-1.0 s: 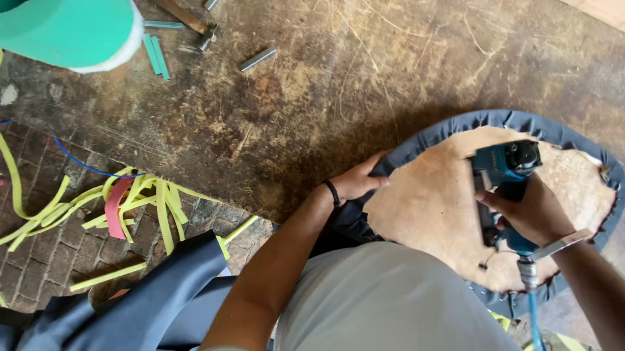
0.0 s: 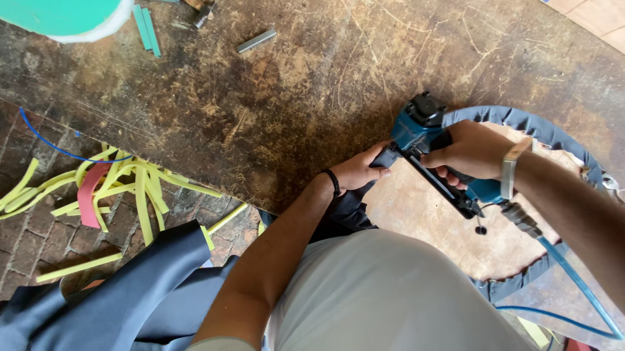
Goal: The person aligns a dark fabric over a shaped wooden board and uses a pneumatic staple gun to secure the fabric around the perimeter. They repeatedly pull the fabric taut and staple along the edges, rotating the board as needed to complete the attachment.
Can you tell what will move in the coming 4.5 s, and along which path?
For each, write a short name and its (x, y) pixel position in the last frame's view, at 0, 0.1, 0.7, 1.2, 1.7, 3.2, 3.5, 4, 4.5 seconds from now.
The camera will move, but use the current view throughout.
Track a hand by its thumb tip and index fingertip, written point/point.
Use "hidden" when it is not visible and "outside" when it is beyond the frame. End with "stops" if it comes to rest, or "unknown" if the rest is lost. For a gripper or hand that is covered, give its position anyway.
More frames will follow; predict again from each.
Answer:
blue pneumatic staple gun: (444, 156) (446, 163) (443, 168) (435, 178) (428, 184) (412, 195) (459, 190) outside (614, 309)
wooden board wrapped in dark fabric: (474, 205) (476, 207) (476, 206) (480, 203) (481, 201) (487, 187) (492, 188) (517, 208) (474, 181)
left hand: (392, 173)/(394, 143) (391, 173)/(394, 144) (393, 173)/(394, 142) (378, 177)/(378, 164) (381, 191)/(386, 169) (370, 205)/(377, 169) (368, 202)/(375, 168) (358, 208)/(356, 173) (349, 183)/(336, 149)
right hand: (423, 164)/(443, 176) (422, 170)/(439, 179) (421, 174)/(439, 185) (412, 186)/(428, 195) (406, 195)/(420, 200) (396, 207)/(411, 209) (441, 201)/(458, 203) (595, 275)/(620, 267) (586, 287)/(599, 282)

